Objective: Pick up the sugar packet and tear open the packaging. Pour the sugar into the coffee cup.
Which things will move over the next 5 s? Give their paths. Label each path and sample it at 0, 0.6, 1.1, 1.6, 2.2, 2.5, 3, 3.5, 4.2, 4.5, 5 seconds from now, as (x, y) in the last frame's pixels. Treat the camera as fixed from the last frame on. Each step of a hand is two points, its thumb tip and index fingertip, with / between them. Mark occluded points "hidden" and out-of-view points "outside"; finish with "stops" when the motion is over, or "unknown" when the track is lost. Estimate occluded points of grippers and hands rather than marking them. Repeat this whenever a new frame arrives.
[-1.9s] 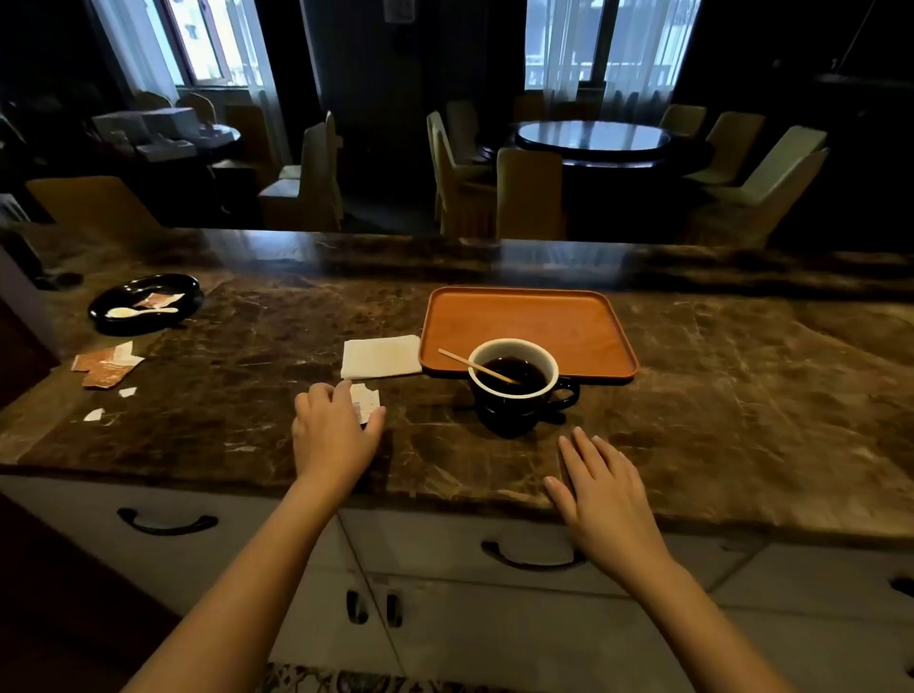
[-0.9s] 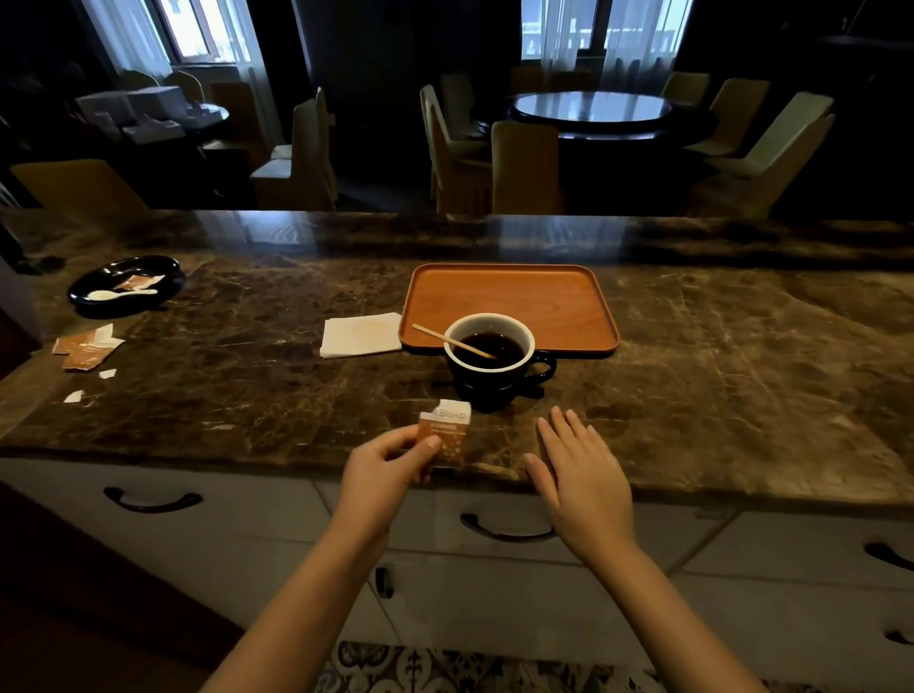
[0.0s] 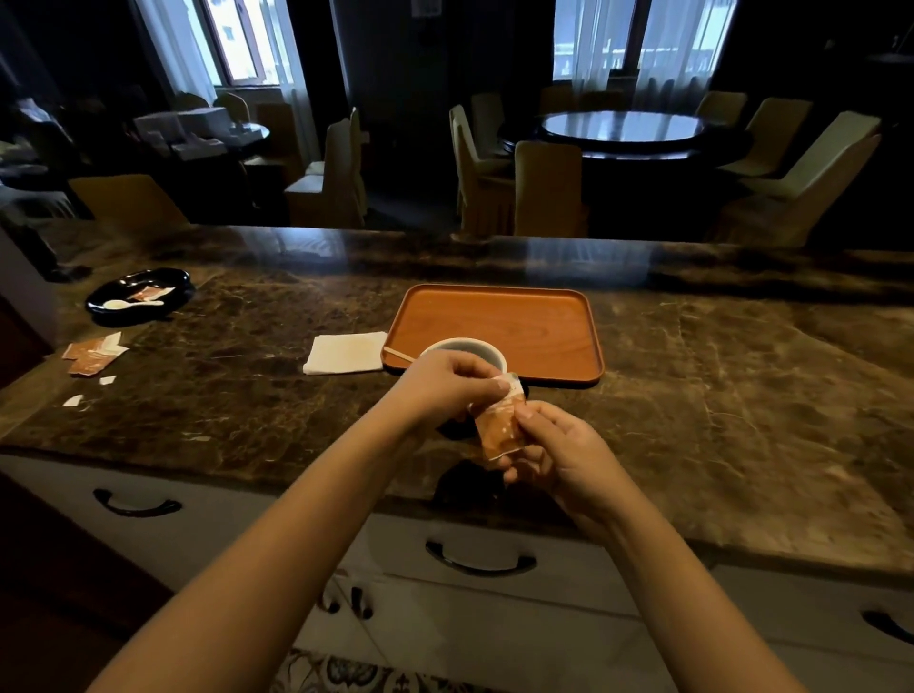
orange and white sugar packet: (500, 420) (481, 314) (466, 311) (469, 309) stops
left hand: (510, 383)/(512, 382) (465, 310)/(470, 301) (456, 313)/(457, 322) (460, 315)/(462, 324) (463, 323)/(465, 331) stops
right hand: (509, 408)/(488, 414) (485, 318)/(484, 328) (469, 309)/(483, 329) (480, 316)/(486, 326) (482, 318)/(492, 331) (481, 315)/(491, 327) (482, 317)/(489, 325) (477, 321)/(475, 329) stops

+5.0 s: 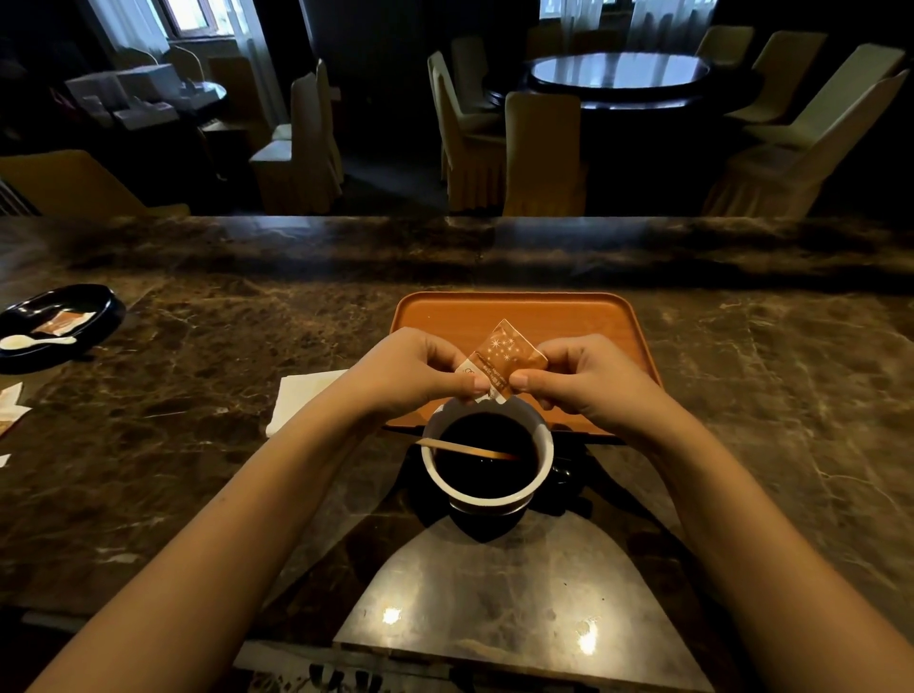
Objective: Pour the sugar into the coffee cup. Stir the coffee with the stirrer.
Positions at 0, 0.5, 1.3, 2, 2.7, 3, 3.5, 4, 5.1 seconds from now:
orange and white sugar packet: (501, 359) (504, 359) (500, 356) (502, 357) (502, 341) (506, 339) (504, 337) (439, 348) (332, 494)
wooden stirrer: (466, 449) (466, 449) (466, 449) (466, 449) (466, 449) (466, 449) (466, 449) (466, 449) (407, 410)
left hand: (490, 379)/(487, 387) (493, 380)/(490, 388) (492, 378)/(488, 392) (495, 380)/(494, 389) (479, 328)/(486, 310) (498, 319)/(504, 317) (484, 316)/(494, 297) (446, 319)/(453, 307) (327, 478)/(327, 462)
right hand: (508, 374)/(506, 388) (509, 373)/(509, 386) (507, 368)/(506, 382) (509, 370)/(506, 382) (521, 318)/(513, 320) (518, 322)/(510, 318) (502, 316)/(502, 319) (446, 340)/(424, 342) (387, 413)/(385, 411)

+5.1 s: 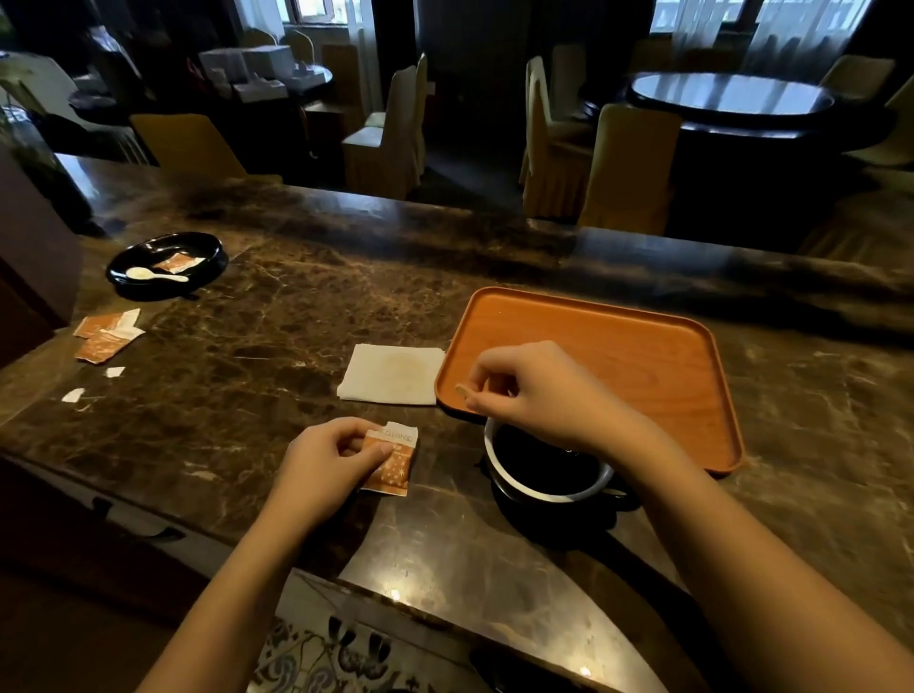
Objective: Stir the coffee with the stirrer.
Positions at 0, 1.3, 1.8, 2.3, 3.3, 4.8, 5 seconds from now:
orange and white sugar packet: (390, 459) (387, 440) stops
wooden stirrer: (471, 396) (605, 410) (608, 440) (581, 424) (592, 440) (646, 379) (620, 368)
left hand: (388, 443)/(390, 429) (490, 502)/(470, 450) (490, 503)/(470, 451) (489, 506)/(472, 453) (491, 507)/(471, 453) (463, 537)/(460, 474) (462, 535)/(458, 476)
right hand: (460, 392)/(457, 390) (623, 381)/(603, 394) (622, 398)/(603, 427) (601, 403)/(578, 414) (610, 407)/(587, 426) (678, 339)/(655, 350) (674, 332)/(645, 341)

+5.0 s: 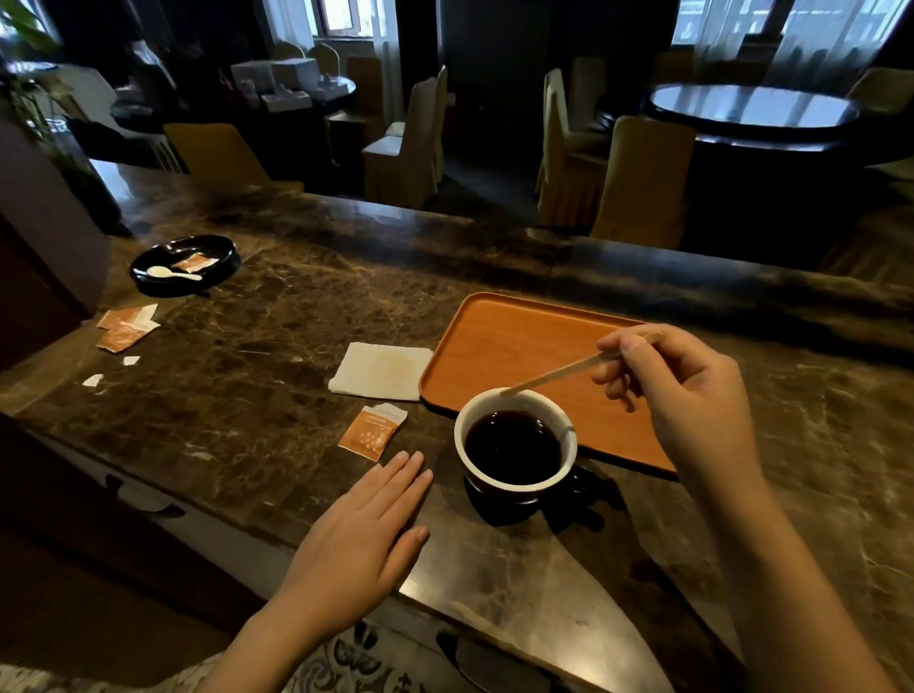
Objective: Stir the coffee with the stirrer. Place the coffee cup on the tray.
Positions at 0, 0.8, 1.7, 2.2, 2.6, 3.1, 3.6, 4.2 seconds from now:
wooden stirrer: (576, 367) (366, 394) (394, 421) stops
black coffee cup with white rim: (516, 454) (516, 454) (516, 454) (516, 454) (503, 450) (546, 362) (549, 351) (556, 349)
left hand: (429, 519)/(433, 466) (328, 465)/(324, 402) (330, 469)/(338, 410) (354, 460)/(331, 408) (355, 460)/(330, 408) (348, 467)/(331, 409) stops
right hand: (624, 335)/(596, 342) (358, 434)/(358, 401) (414, 471)/(422, 435) (586, 455)/(561, 493) (576, 448)/(566, 490) (607, 357)/(585, 389) (606, 342)/(600, 380) (614, 342)/(599, 377)

